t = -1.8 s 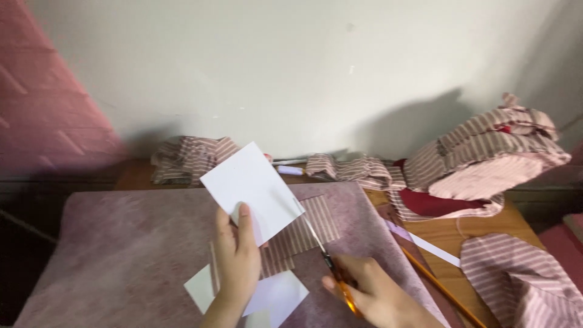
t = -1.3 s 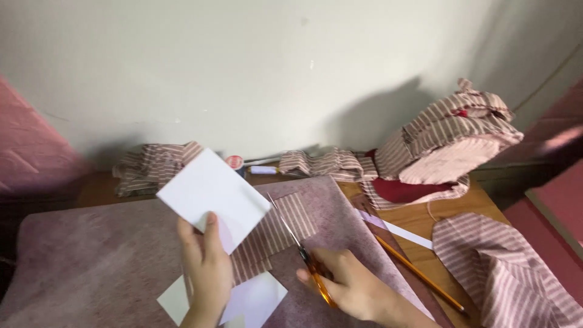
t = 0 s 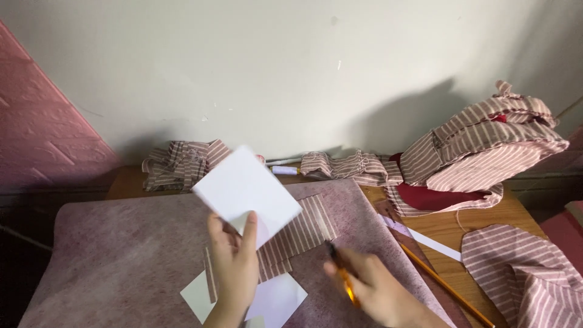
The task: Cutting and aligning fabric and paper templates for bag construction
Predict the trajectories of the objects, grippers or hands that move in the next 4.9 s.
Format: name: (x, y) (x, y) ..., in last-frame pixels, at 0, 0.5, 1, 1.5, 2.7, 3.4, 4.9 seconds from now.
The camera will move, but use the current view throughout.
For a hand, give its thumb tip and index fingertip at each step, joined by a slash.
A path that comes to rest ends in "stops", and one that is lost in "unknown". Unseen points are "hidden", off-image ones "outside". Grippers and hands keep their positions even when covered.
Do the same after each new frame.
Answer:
white rectangular paper template: (247, 196) (308, 240) (322, 230) (288, 196) (265, 184) (336, 227) (331, 212)
orange-handled scissors: (334, 253) (380, 222) (393, 215) (407, 218) (352, 231) (409, 215) (410, 215)
pink striped fabric rectangle: (299, 229) (299, 229) (299, 229) (299, 229) (299, 229) (299, 229) (285, 239)
left hand: (255, 219)/(235, 203) (316, 256)/(313, 248) (294, 235)/(288, 221) (268, 219)/(259, 220) (249, 213)/(234, 203) (297, 234)/(295, 229) (270, 219)/(271, 207)
right hand: (326, 267)/(339, 279) (335, 252)/(361, 254) (351, 236)/(372, 244) (358, 234)/(370, 225) (344, 252)/(354, 262) (368, 228)/(383, 225) (359, 234)/(380, 229)

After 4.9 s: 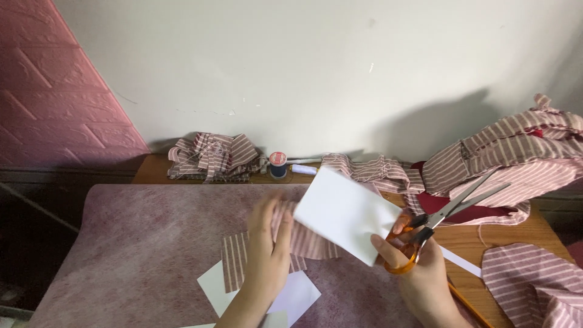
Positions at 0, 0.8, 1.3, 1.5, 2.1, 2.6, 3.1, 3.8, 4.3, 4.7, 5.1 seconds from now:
white rectangular paper template: (348, 214) (269, 196) (289, 206) (282, 205) (283, 200) (272, 197) (279, 201) (275, 199) (282, 205) (289, 210) (292, 212)
orange-handled scissors: (430, 224) (360, 255) (357, 256) (360, 254) (350, 254) (346, 261) (344, 260) (342, 259) (343, 257) stops
pink striped fabric rectangle: (307, 235) (290, 250) stops
left hand: (288, 215)/(289, 204) (274, 207)/(273, 208) (291, 221)/(287, 226) (283, 216)/(282, 217) (278, 209)/(283, 210) (282, 210)/(284, 211) (287, 214)/(288, 217) (284, 212)/(285, 214) (290, 217)/(293, 213) (299, 222)/(298, 218) (299, 223)/(300, 218)
right hand: (376, 239)/(397, 235) (355, 284)/(381, 287) (355, 280)/(383, 289) (356, 281)/(385, 286) (343, 278)/(348, 282) (336, 283)/(355, 290) (337, 283)/(350, 290) (340, 282)/(360, 294) (342, 282)/(354, 294) (344, 281)/(357, 290) (342, 278)/(348, 290)

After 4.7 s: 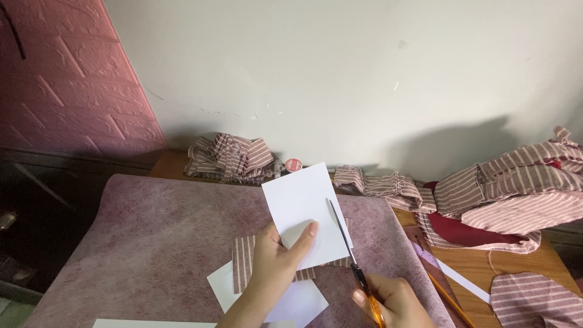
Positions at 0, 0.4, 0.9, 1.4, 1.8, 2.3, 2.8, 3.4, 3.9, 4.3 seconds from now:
white rectangular paper template: (307, 217) (309, 219) (317, 224) (321, 228) (325, 233) (329, 236) (331, 239) (334, 242) (328, 236) (335, 238)
orange-handled scissors: (355, 267) (356, 266) (360, 267) (363, 264) (365, 264) (367, 263) (366, 261) (368, 263) (398, 240) (398, 246)
left hand: (316, 229)/(314, 225) (317, 230)/(316, 226) (323, 236)/(324, 236) (329, 239)/(329, 235) (334, 243)/(334, 249) (336, 244)/(337, 249) (339, 247)/(338, 243) (342, 249)/(342, 249) (334, 245)/(331, 239) (336, 248)/(334, 247)
right hand: (353, 293)/(365, 304) (352, 290)/(356, 303) (355, 289)/(366, 302) (357, 285)/(358, 297) (358, 286)/(353, 297) (360, 283)/(353, 291) (354, 284)/(346, 279) (354, 284)/(358, 296) (380, 256)/(378, 257) (365, 268)/(370, 266)

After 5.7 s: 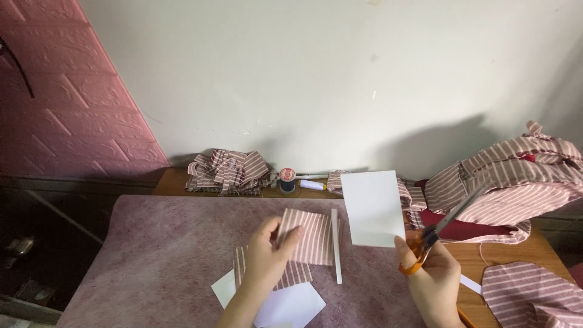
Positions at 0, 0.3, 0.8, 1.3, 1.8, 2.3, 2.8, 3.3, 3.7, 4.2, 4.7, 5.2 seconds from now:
white rectangular paper template: (373, 209) (367, 225) (337, 261) (342, 264) (339, 251) (344, 251) (346, 250) (349, 253) (349, 255) (354, 221) (383, 214) (382, 214)
orange-handled scissors: (432, 234) (446, 234) (408, 237) (419, 237) (436, 251) (447, 248) (446, 246) (443, 243) (444, 240) (431, 299) (431, 293) (432, 288)
pink striped fabric rectangle: (307, 237) (284, 223) (323, 251) (331, 248) (331, 242) (342, 251) (345, 250) (347, 252) (347, 254) (362, 251) (355, 242) (356, 242)
left hand: (300, 234)/(296, 237) (275, 219)/(275, 210) (301, 234)/(318, 230) (311, 243)/(316, 233) (312, 240)/(308, 229) (316, 239)/(318, 244) (318, 241)/(318, 255) (317, 244)/(312, 261) (318, 247)/(323, 237) (311, 242)/(330, 249) (302, 248)/(327, 245) (303, 249)/(326, 247)
right hand: (400, 242)/(403, 241) (403, 243)/(404, 246) (378, 258)/(377, 254) (402, 238)/(400, 234) (375, 255)/(400, 269) (382, 253)/(410, 241) (381, 253)/(407, 251) (381, 251)/(409, 253) (384, 254)/(410, 252) (437, 262)/(418, 280) (399, 266)/(412, 270) (401, 259)/(413, 271)

